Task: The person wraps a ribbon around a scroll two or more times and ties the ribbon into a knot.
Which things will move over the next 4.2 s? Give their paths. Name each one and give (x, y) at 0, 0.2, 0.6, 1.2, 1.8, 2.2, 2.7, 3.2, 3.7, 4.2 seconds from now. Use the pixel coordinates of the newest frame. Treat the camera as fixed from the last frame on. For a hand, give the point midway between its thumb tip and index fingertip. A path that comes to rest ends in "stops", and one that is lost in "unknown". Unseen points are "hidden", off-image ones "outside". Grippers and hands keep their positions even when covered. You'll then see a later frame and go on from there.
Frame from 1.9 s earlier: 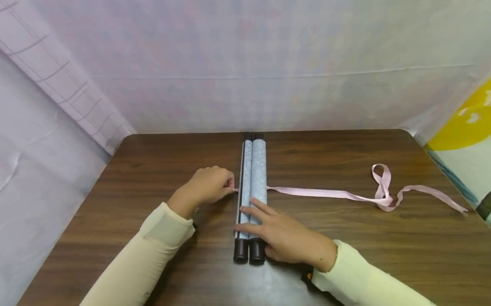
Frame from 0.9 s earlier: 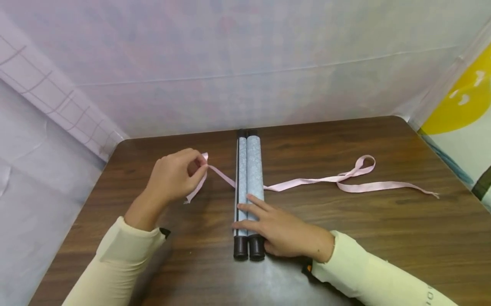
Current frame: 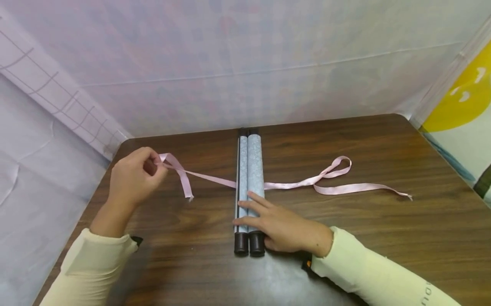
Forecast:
left hand: (158, 164) (155, 169) (153, 179) (151, 188) (214, 182) (229, 187) (230, 188) (230, 187) (230, 189) (227, 195)
right hand: (249, 228) (249, 229) (249, 229) (250, 229) (250, 230) (250, 230) (250, 229) (249, 230) (256, 232) (257, 221)

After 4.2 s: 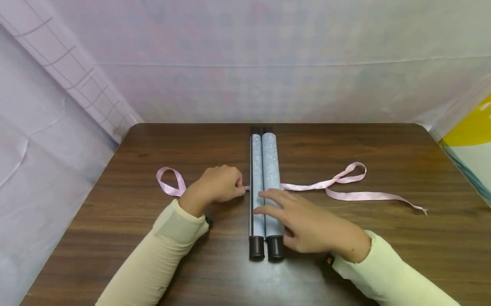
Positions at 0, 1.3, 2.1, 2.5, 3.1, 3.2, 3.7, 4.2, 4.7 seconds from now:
pink satin ribbon: (292, 187) (289, 187) (283, 181) (279, 180) (275, 184) (274, 184) (273, 184) (271, 188) (272, 183)
left hand: (238, 191) (232, 186) (253, 190) (258, 191) (262, 185) stops
right hand: (268, 220) (303, 192) (283, 179) (279, 179) (277, 183) (276, 184) (274, 184) (272, 198) (268, 199)

